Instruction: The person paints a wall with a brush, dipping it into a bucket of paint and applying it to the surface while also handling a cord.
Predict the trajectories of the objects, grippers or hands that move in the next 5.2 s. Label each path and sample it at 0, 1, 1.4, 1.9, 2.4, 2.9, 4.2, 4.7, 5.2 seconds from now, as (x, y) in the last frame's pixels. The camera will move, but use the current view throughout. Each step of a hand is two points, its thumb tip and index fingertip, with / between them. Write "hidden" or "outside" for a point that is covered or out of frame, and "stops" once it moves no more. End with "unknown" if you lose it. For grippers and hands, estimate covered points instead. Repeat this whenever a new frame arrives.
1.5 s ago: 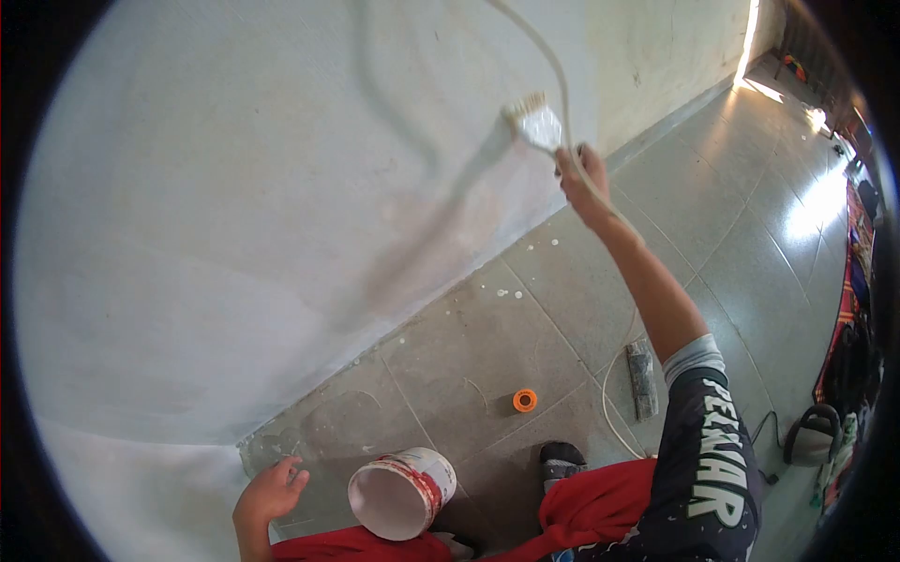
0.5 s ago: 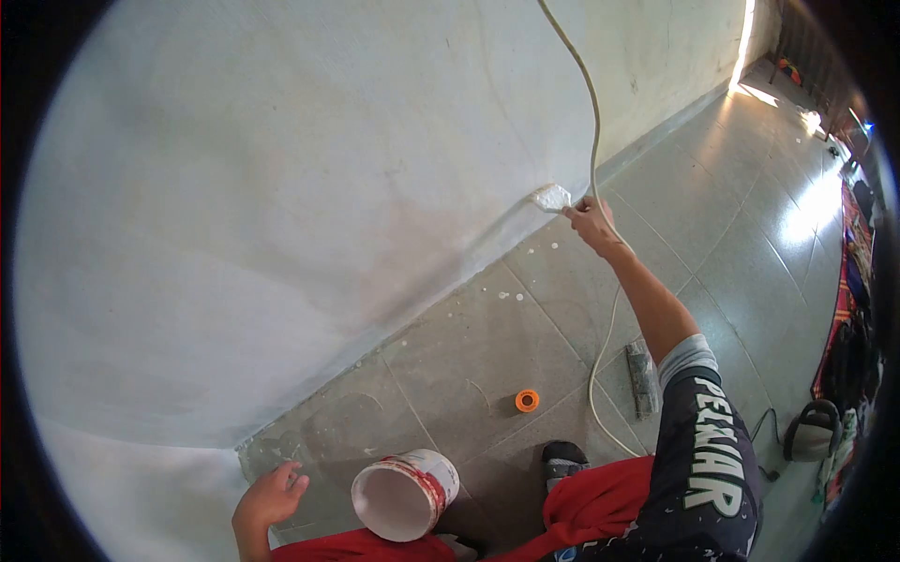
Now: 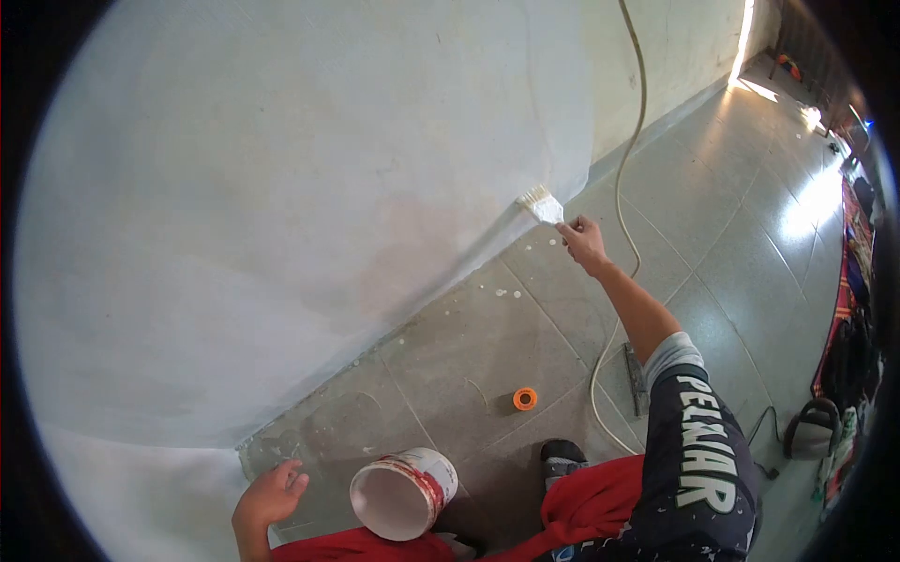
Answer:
white paint brush: (546, 209) (538, 241) (536, 234) (540, 234) (533, 242) (536, 243) (544, 232) (543, 210) (527, 236)
right hand: (559, 221)/(567, 231) (552, 249)/(559, 249) (547, 245)/(554, 249) (558, 250)/(564, 241) (552, 252)/(552, 246) (552, 256)/(554, 250) (557, 251)/(557, 239) (554, 238)/(555, 226) (544, 247)/(540, 237)

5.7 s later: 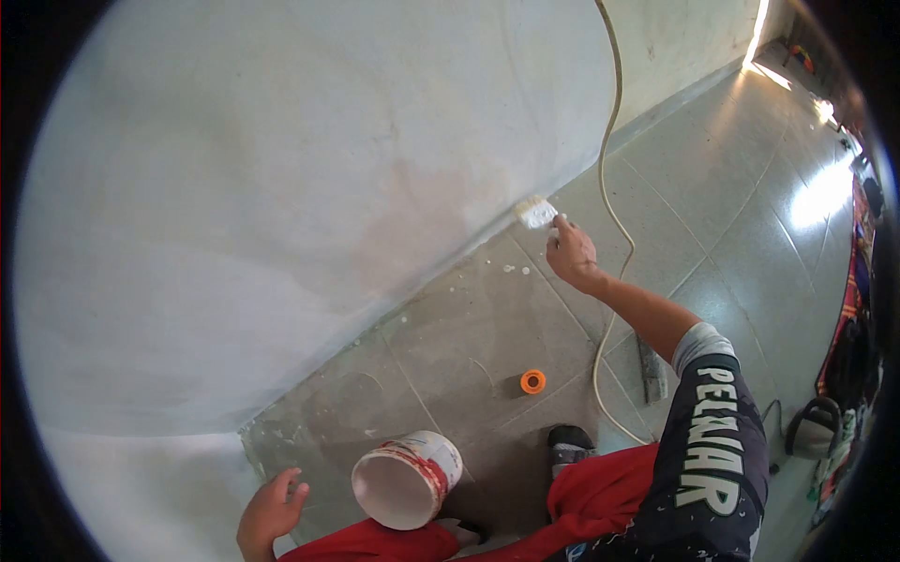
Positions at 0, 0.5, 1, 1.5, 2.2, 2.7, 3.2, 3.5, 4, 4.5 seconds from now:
white paint brush: (540, 214) (523, 213) (518, 236) (519, 271) (403, 460) (422, 483) (425, 477) (425, 470) (400, 478) (396, 481)
left hand: (303, 486)/(293, 470) (303, 509)/(292, 491) (315, 546)/(300, 524) (330, 543)/(315, 514) (333, 513)/(324, 484) (326, 509)/(318, 483) (327, 503)/(319, 477) stops
right hand: (556, 235)/(555, 222) (540, 236)/(538, 220) (538, 254)/(535, 236) (548, 295)/(547, 272) (437, 469)/(422, 450) (445, 478)/(432, 472) (450, 476)/(438, 471) (449, 470)/(436, 461) (428, 477)/(414, 469) (429, 483)/(405, 473)

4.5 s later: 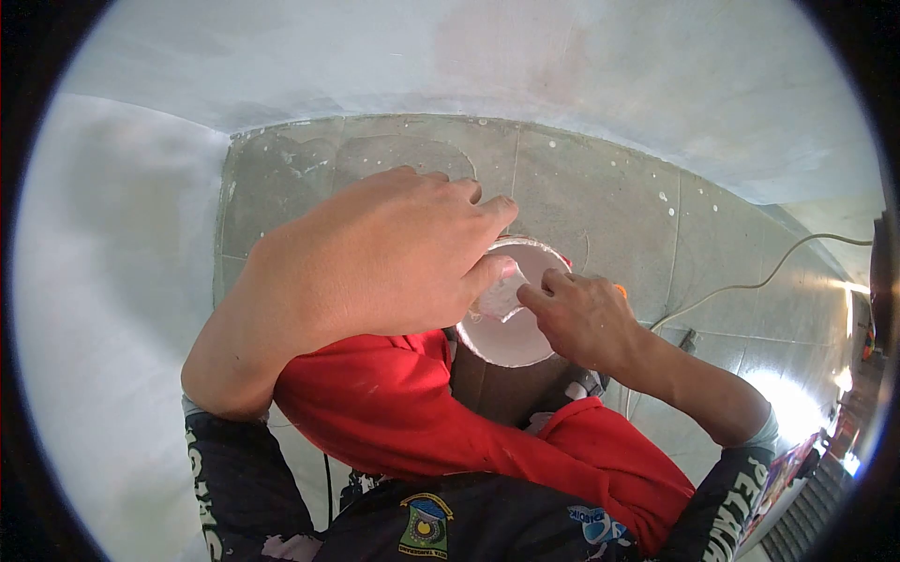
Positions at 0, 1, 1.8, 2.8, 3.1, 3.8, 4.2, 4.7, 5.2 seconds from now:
white paint brush: (502, 292) (507, 299) hidden (576, 327) (628, 314) (740, 207) (746, 193) (751, 177) (767, 223)
left hand: (485, 260)/(479, 211) (485, 258)/(476, 212) (477, 257)/(463, 221) (518, 218)/(494, 191) (492, 182)/(468, 171) (419, 205)/(398, 200) (425, 193)/(404, 187) (386, 182)/(375, 178) (372, 170)/(362, 168)
right hand: (549, 319)/(530, 289) (536, 316)/(525, 300) (517, 312)/(506, 296) (630, 313)/(620, 323) (675, 318)/(660, 326) (735, 245)/(726, 241) (742, 234)/(735, 229) (740, 211)/(735, 204) (756, 246)/(751, 240)

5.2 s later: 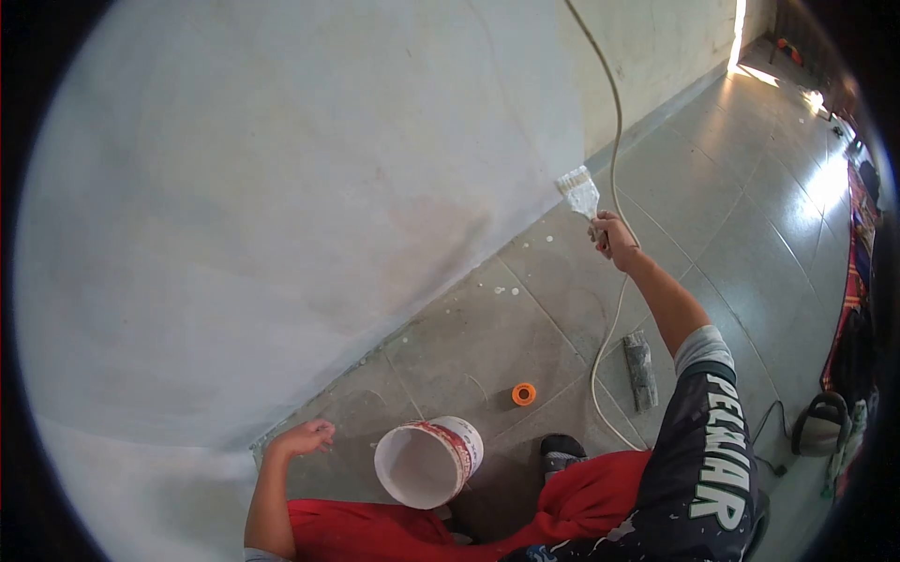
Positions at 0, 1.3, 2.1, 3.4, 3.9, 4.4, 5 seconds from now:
white paint brush: (582, 195) (589, 187) (598, 160) (600, 166) (610, 165) (601, 167) (600, 168)
long white power cord: (613, 183) (609, 163) (643, 164) (666, 181) (686, 185) (663, 171) (672, 177)
left hand: (332, 426)/(330, 428) (319, 435)/(317, 436) (337, 445)/(335, 446) (342, 434)/(339, 435) (338, 432)/(335, 434) (329, 437)/(326, 436) (283, 484)/(284, 483)
right hand: (592, 218)/(588, 219) (603, 201)/(602, 211) (615, 173)/(619, 176) (616, 170)/(620, 175) (624, 170)/(627, 176) (616, 170)/(620, 175) (616, 171)/(620, 179)

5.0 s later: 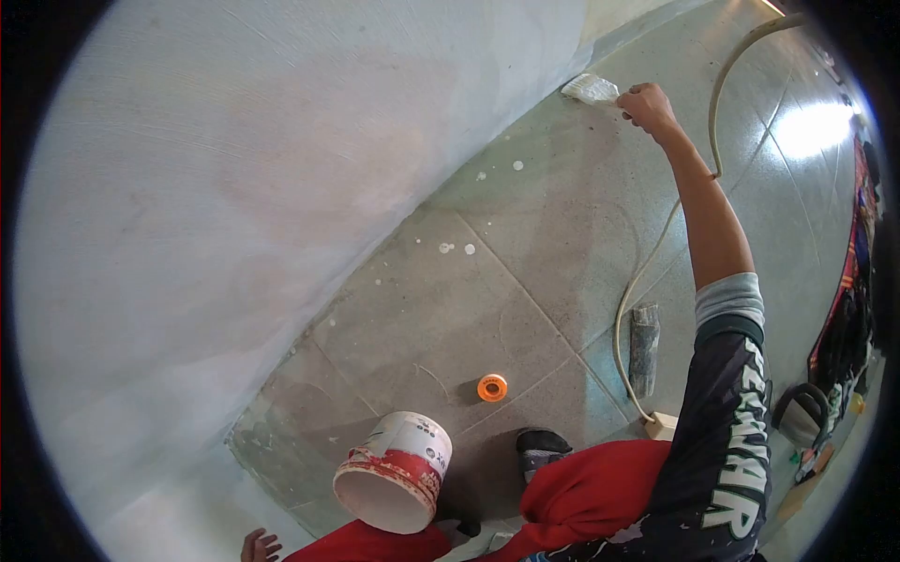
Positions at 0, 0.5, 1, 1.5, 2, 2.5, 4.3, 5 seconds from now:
white paint brush: (595, 90) (595, 90) (603, 86) (621, 81) (620, 59) (619, 35) outside (604, 54)
long white power cord: (712, 124) (711, 120) (713, 122) (723, 119) (719, 111) (715, 103) (757, 60) (627, 42)
right hand: (620, 97)/(626, 107) (618, 96)/(623, 104) (627, 91)/(632, 99) (641, 86)/(643, 92) unknown

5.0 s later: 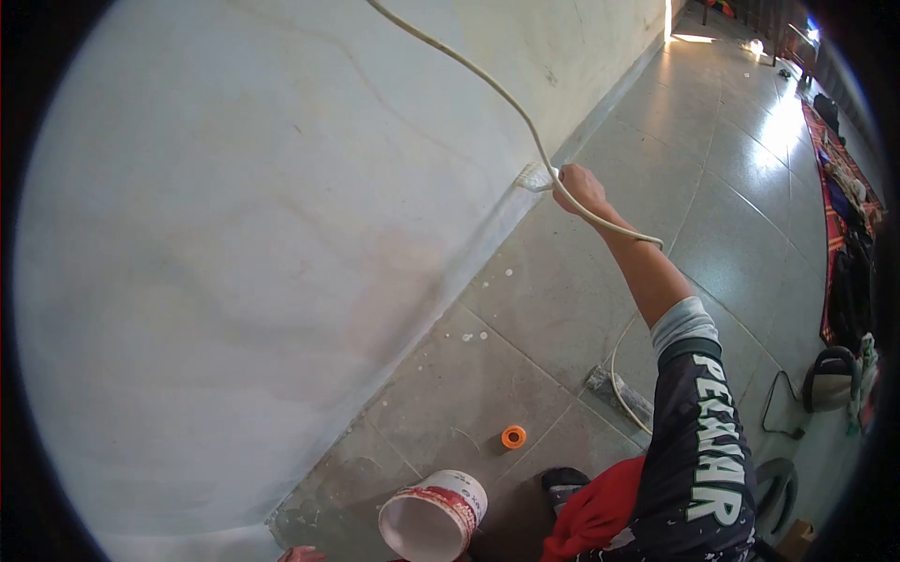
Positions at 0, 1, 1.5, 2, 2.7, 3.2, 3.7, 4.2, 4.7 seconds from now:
white paint brush: (539, 178) (464, 394) (436, 398) (438, 397) (417, 427) (414, 515) (435, 492) stops
white and red paint bucket: (432, 517) (432, 517) (432, 517) (432, 517) (423, 510) (439, 492) (448, 481) stops
long white power cord: (548, 166) (546, 188) stops
left hand: (303, 552)/(315, 546) (324, 542)/(323, 533) (328, 512)/(330, 507) (357, 476)/(363, 476) (364, 504)/(383, 512) (359, 485)/(385, 490) (356, 474)/(385, 477) (361, 482)/(386, 485) (361, 485)/(378, 491)
right hand: (560, 185)/(564, 185) (485, 402)/(508, 387) (455, 401)/(474, 384) (458, 402)/(479, 388) (440, 426)/(451, 416) (433, 511)/(419, 502) (444, 487)/(444, 484) (452, 483)/(454, 481) (450, 485)/(452, 483)

